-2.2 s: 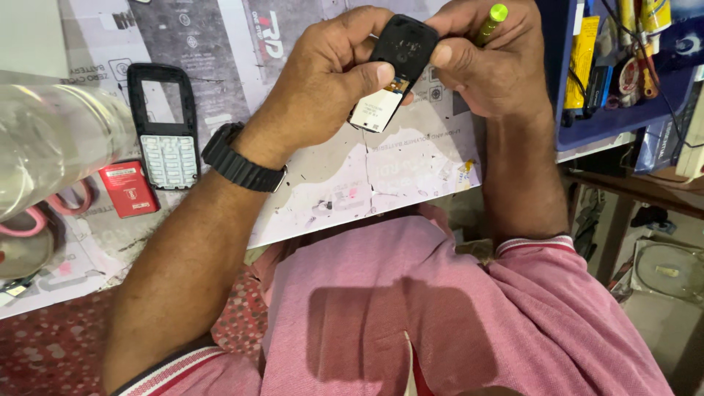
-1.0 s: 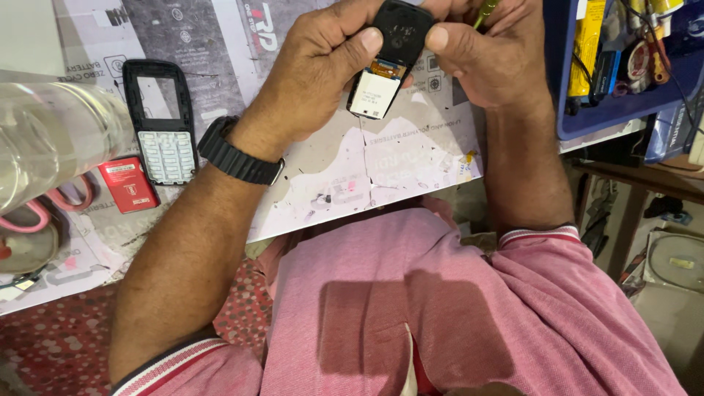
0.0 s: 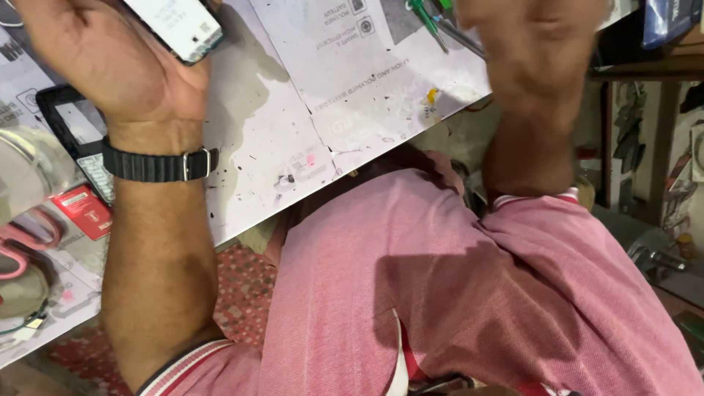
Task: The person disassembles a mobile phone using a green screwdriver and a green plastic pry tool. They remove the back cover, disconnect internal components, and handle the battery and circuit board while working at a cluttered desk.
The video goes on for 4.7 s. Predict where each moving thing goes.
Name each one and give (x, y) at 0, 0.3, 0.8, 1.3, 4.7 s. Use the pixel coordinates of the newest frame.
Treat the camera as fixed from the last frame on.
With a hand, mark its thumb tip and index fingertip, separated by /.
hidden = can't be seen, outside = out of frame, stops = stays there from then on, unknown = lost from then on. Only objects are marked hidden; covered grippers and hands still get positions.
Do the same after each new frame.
black mobile phone body with screen and circuit board: (171, 15) (207, 31) (197, 34) (201, 27) (236, 33)
yellow-green precision screwdriver: (359, 43) (357, 66) (407, 33) hidden hidden
dark green screwdriver with metal cap: (425, 20) (425, 20) hidden hidden (247, 57)
right hand: (452, 26)/(447, 15) (353, 75)/(366, 58) unknown

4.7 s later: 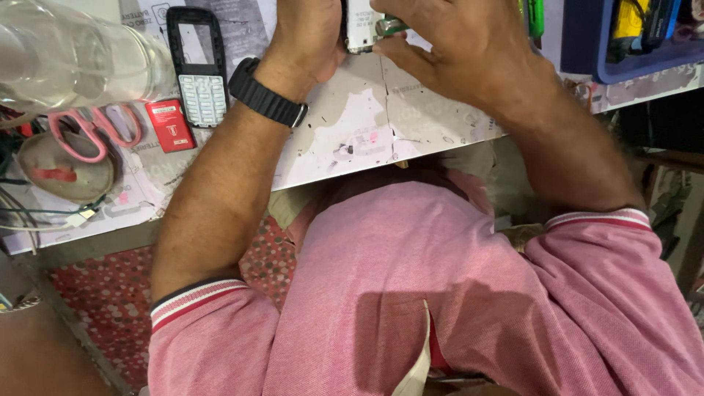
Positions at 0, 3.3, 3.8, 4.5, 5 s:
black mobile phone body with screen and circuit board: (363, 20) (374, 5) (387, 18) outside outside
dark green screwdriver with metal cap: (392, 25) hidden hidden outside outside

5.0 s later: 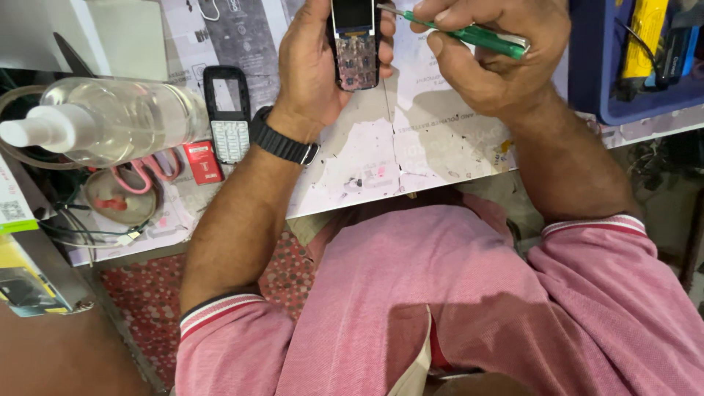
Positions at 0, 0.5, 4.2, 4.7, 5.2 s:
black mobile phone body with screen and circuit board: (354, 37) (360, 33) (379, 158) stops
black phone front cover with keypad: (228, 116) (228, 116) (298, 84) (352, 52) outside
dark green screwdriver with metal cap: (462, 32) (458, 48) hidden hidden hidden
left hand: outside/(373, 3) outside (256, 72)/(314, 46) (308, 14)/(364, 23) outside

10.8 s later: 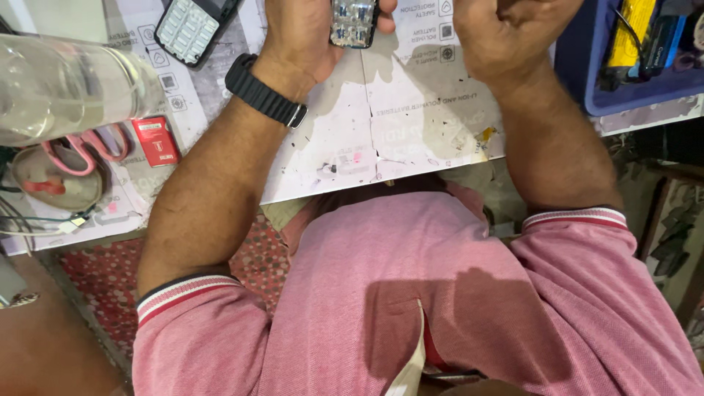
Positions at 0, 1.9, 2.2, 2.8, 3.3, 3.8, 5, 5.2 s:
black mobile phone body with screen and circuit board: hidden outside outside outside (392, 3) outside outside outside
dark green screwdriver with metal cap: hidden hidden hidden hidden outside outside outside (508, 0)
right hand: outside/(491, 22) outside outside unknown

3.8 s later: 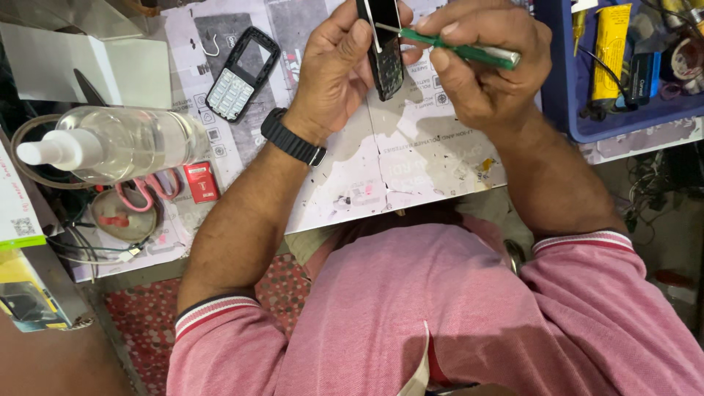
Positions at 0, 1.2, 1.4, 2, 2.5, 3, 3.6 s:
black mobile phone body with screen and circuit board: (384, 46) (394, 39) (397, 45) (393, 42) (384, 63) (384, 68) (385, 71)
dark green screwdriver with metal cap: (453, 46) (468, 43) (471, 47) (459, 44) (474, 29) (470, 28) (466, 34)
left hand: (358, 26)/(389, 1) (386, 67)/(392, 19) (393, 75)/(400, 18) (365, 30)/(399, 10) (370, 32)/(415, 25) (373, 42)/(419, 42) (377, 44)/(420, 42)
right hand: (436, 47)/(454, 30) (449, 57)/(458, 39) (450, 62)/(453, 45) (429, 45)/(446, 34) (436, 32)/(458, 13) (439, 31)/(442, 24) (437, 41)/(448, 29)

